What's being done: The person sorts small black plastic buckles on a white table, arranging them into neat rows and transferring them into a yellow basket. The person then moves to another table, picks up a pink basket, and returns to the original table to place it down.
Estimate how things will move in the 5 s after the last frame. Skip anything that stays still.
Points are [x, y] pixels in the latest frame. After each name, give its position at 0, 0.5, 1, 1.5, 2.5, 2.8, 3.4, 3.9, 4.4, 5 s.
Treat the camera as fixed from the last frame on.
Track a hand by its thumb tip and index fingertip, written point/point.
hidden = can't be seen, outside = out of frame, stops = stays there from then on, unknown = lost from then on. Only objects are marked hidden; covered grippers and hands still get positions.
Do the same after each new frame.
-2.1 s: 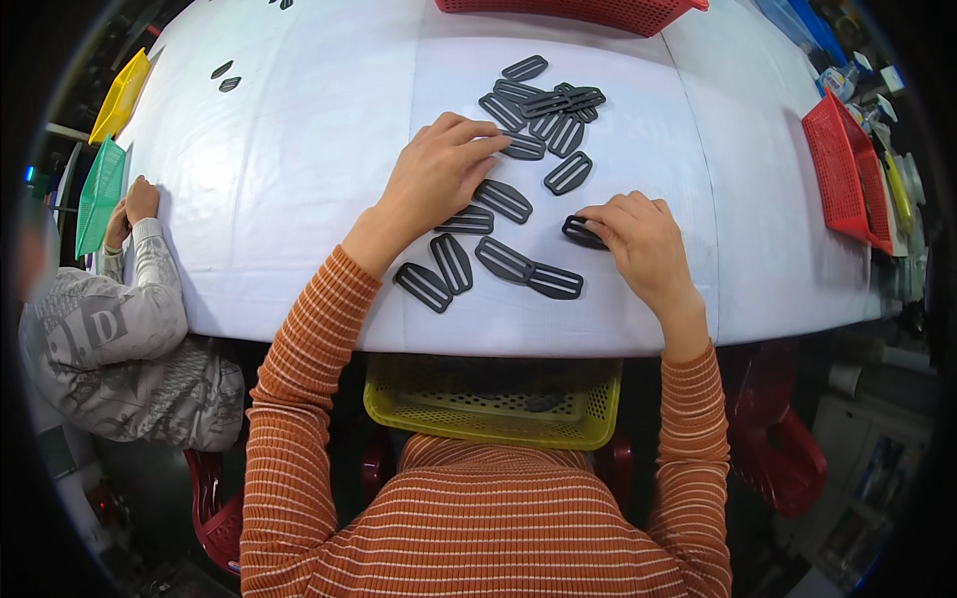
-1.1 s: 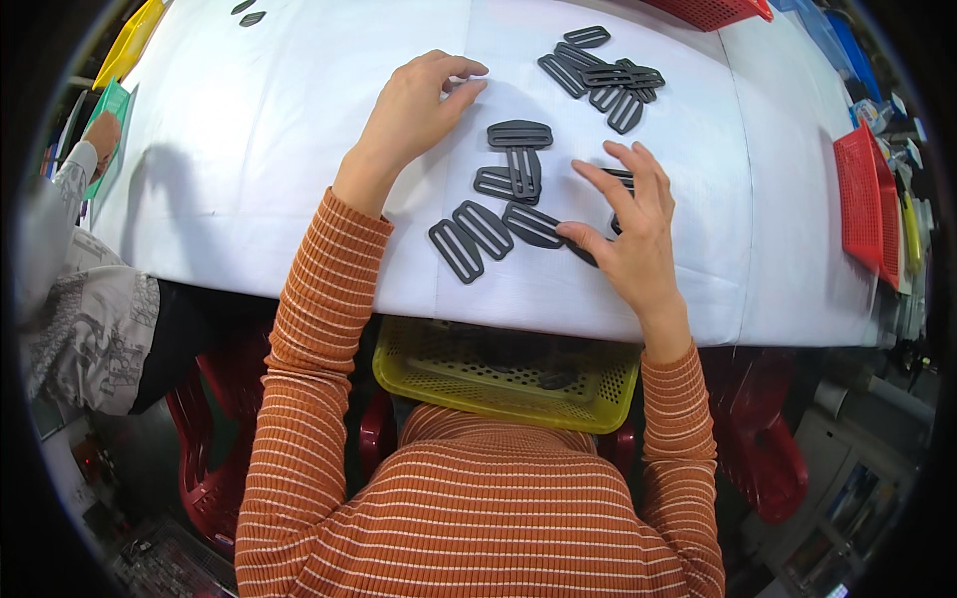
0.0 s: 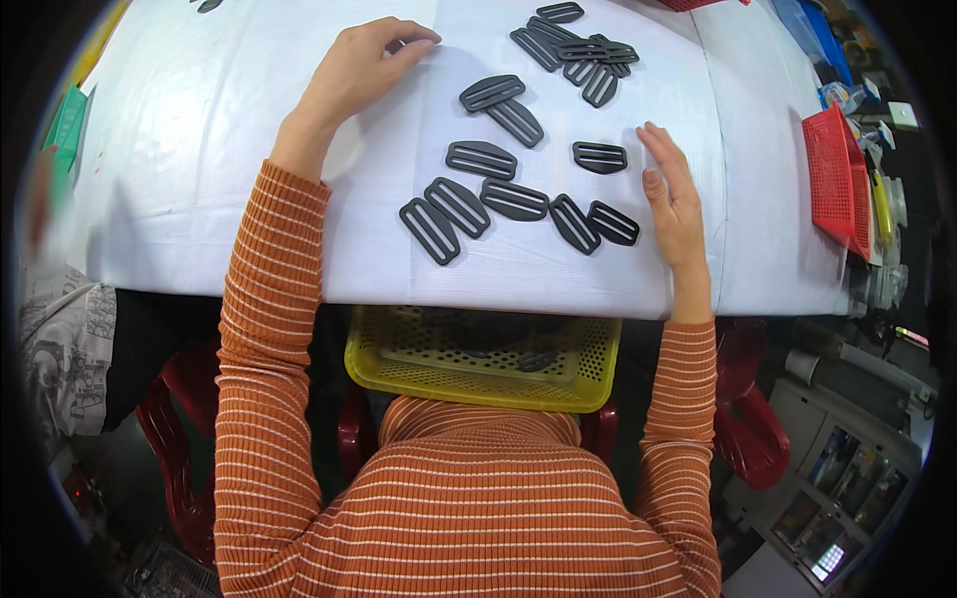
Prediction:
black plastic buckle: [559, 12] [559, 12] [559, 12] [559, 12] [559, 12] [559, 12] [559, 12] [559, 12] [569, 20] [562, 38]
black plastic buckle: [552, 33] [552, 33] [552, 33] [552, 33] [552, 33] [552, 33] [552, 33] [552, 33] [529, 88] [514, 94]
black plastic buckle: [535, 49] [535, 49] [535, 49] [535, 49] [535, 49] [535, 49] [526, 95] [528, 138] stops
black plastic buckle: [600, 85] [600, 85] [600, 85] [600, 85] [600, 85] [600, 85] [618, 92] [594, 160] stops
black plastic buckle: [610, 55] [610, 55] [610, 55] [610, 55] [610, 55] [610, 55] [610, 55] [619, 59] [634, 108] [634, 108]
black plastic buckle: [579, 51] [579, 51] [579, 51] [579, 51] [592, 41] [560, 93] [523, 184] stops
black plastic buckle: [613, 52] [613, 52] [613, 52] [613, 52] [625, 48] [643, 80] [641, 121] [636, 162] stops
left hand: [424, 46]/[427, 40] [420, 47]/[426, 38] [413, 44]/[419, 37] [423, 45]/[429, 38] [584, 68]/[594, 54] [556, 113]/[567, 83] [505, 112]/[524, 89] [536, 85]/[540, 68] [526, 73]/[528, 65] [485, 40]/[492, 30]
right hand: [635, 171]/[640, 135] [627, 219]/[627, 194] [611, 240]/[604, 212] [623, 243]/[607, 215] [641, 84]/[638, 59] [644, 92]/[639, 82] [606, 117]/[621, 101] [618, 81]/[622, 67] [603, 39]/[596, 23] [602, 70]/[591, 36]

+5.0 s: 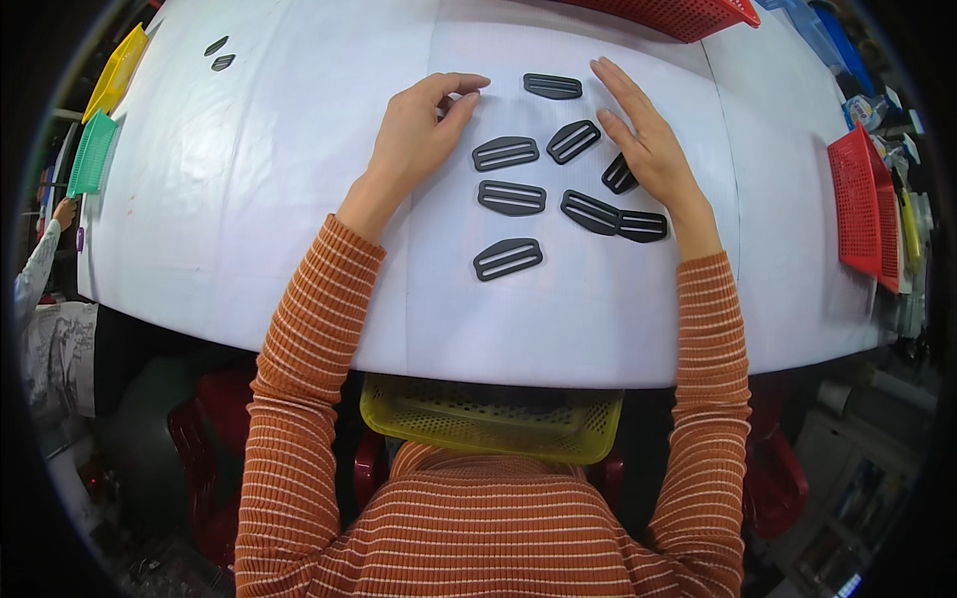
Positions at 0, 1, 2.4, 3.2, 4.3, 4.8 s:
black plastic buckle: [505, 152] [521, 170] [534, 190] stops
black plastic buckle: [621, 172] [623, 182] [597, 163] stops
black plastic buckle: [223, 61] [223, 61] [223, 61] [461, 184] [468, 176] [468, 176]
left hand: [471, 98]/[479, 85] [546, 164]/[567, 145] [245, 59]/[207, 59] [474, 146]/[480, 84] [482, 220]/[500, 194] [483, 230]/[495, 211]
right hand: [596, 119]/[583, 81] [632, 179]/[630, 163] [599, 188]/[607, 140] [591, 182]/[597, 134] [564, 222]/[553, 197] [549, 267]/[541, 230]

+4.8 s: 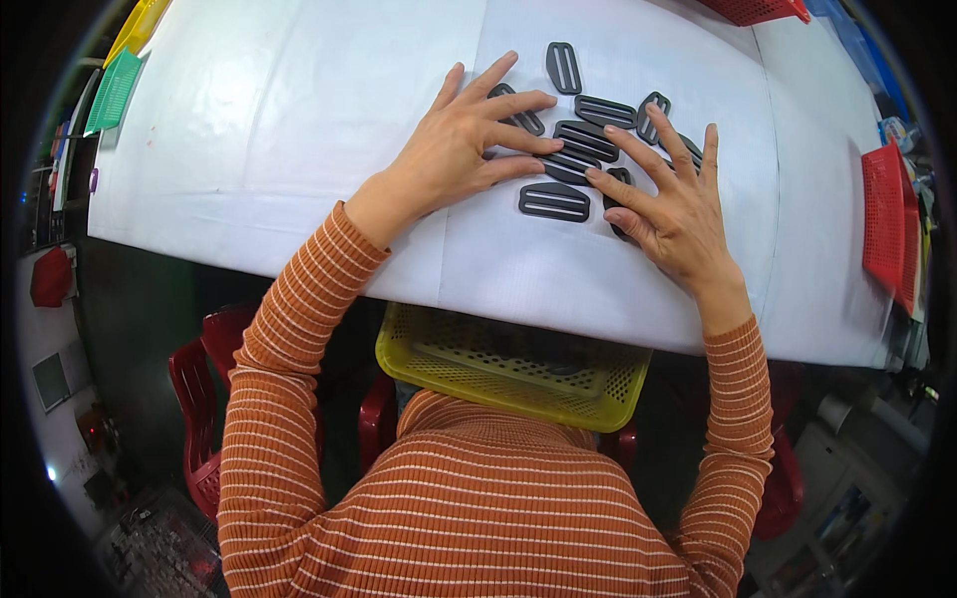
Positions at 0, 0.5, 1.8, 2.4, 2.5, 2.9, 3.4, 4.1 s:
yellow perforated basket: [513, 366] [513, 366] [465, 359] [292, 423] [315, 420] hidden hidden hidden
left hand: [534, 172]/[549, 153] [571, 115]/[576, 56] [348, 367]/[350, 315] [262, 511]/[234, 470] [246, 491]/[222, 439] [399, 111]/[428, 81] [485, 80]/[512, 77] [497, 109]/[518, 103]
right hand: [599, 217]/[594, 179] [700, 131]/[712, 96] [584, 380]/[612, 328] [405, 464]/[386, 371] [460, 479]/[431, 381] unknown

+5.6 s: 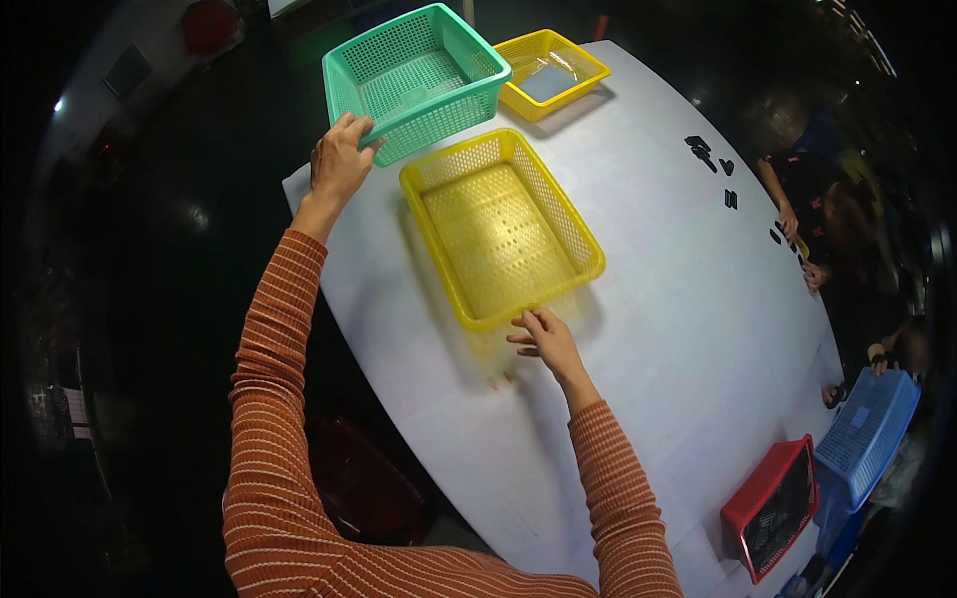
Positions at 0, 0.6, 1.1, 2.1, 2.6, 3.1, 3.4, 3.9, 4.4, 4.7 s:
yellow perforated basket: [499, 227] [467, 187] stops
green plastic basket: [416, 82] [464, 156] [471, 161] stops
large red basket of buckles: [773, 508] [773, 508] [773, 508] [768, 502] [766, 507] [768, 503] [760, 508] [744, 508] stops
left hand: [378, 144]/[372, 131] [459, 242]/[459, 196] [560, 436]/[587, 409] [750, 473]/[746, 464] [741, 480]/[737, 471] [752, 473]/[753, 462] [742, 487]/[741, 474] [712, 498]/[709, 485] stops
right hand: [525, 312]/[520, 311] [598, 495]/[591, 495] [591, 513]/[585, 509] [756, 558]/[750, 551] [753, 563]/[746, 558] [744, 563]/[741, 559] [736, 570]/[733, 565] [739, 566]/[727, 563] stops

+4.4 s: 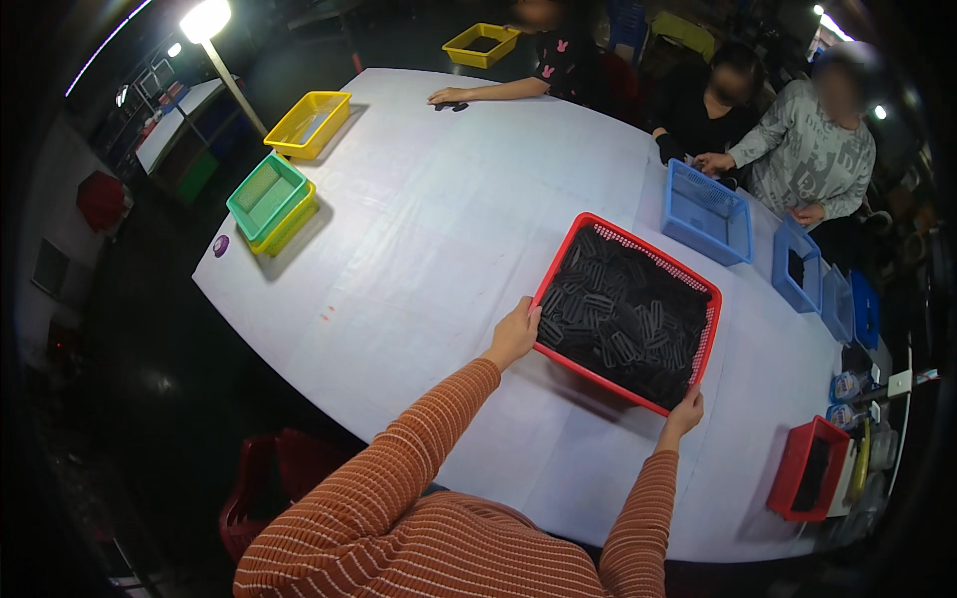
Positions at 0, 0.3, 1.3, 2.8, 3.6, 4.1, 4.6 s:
black plastic buckle: hidden hidden [488, 195] [468, 297] [428, 331] [437, 354] [442, 349]
left hand: [539, 309]/[532, 308] [539, 308]/[532, 308] [425, 196]/[426, 187] [370, 298]/[375, 282] [415, 324]/[436, 326] [417, 344]/[435, 346] [430, 336]/[453, 338]
right hand: [698, 383]/[690, 387] [698, 385]/[689, 390] [492, 216]/[502, 204] [469, 307]/[478, 298] [458, 343]/[457, 331] [452, 361]/[452, 353] [450, 365]/[462, 349]

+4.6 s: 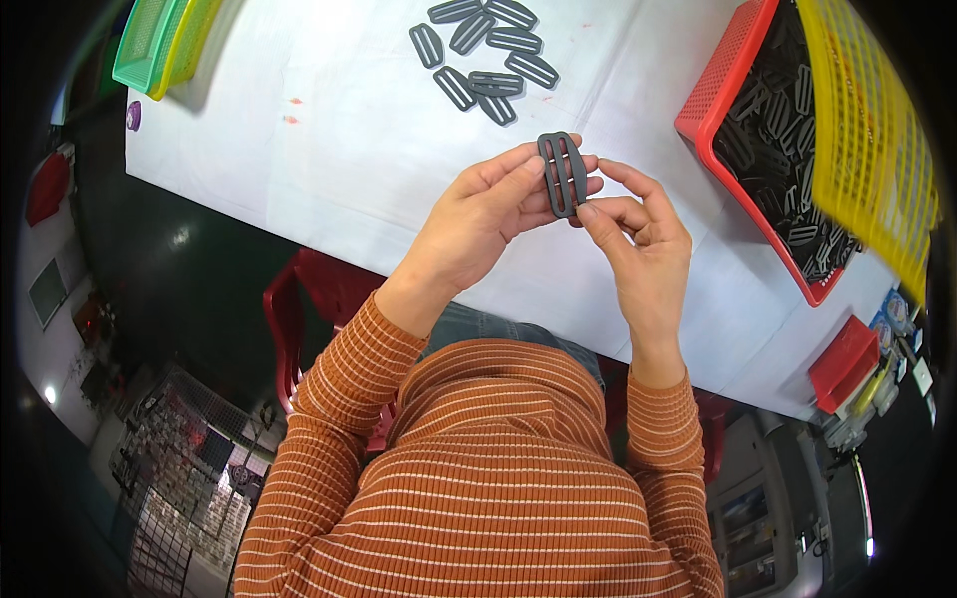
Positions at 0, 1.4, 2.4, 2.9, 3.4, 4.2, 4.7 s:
black plastic buckle: [562, 175] [583, 252] [561, 262] [563, 231] [575, 224] [604, 193] hidden
black plastic buckle: [495, 84] [495, 84] [495, 84] [495, 84] [495, 84] [495, 84] [542, 89]
left hand: [534, 150]/[572, 139] [559, 238]/[592, 212] [545, 263]/[575, 242] [535, 219]/[566, 192] [557, 238]/[576, 198] [566, 201]/[587, 177] [535, 97]/[524, 76]
right hand: [581, 210]/[597, 168] [584, 308]/[599, 257] [568, 300]/[567, 271] [617, 244]/[637, 204] [586, 210]/[584, 196] [629, 172]/[598, 165] [861, 178]/[837, 171]

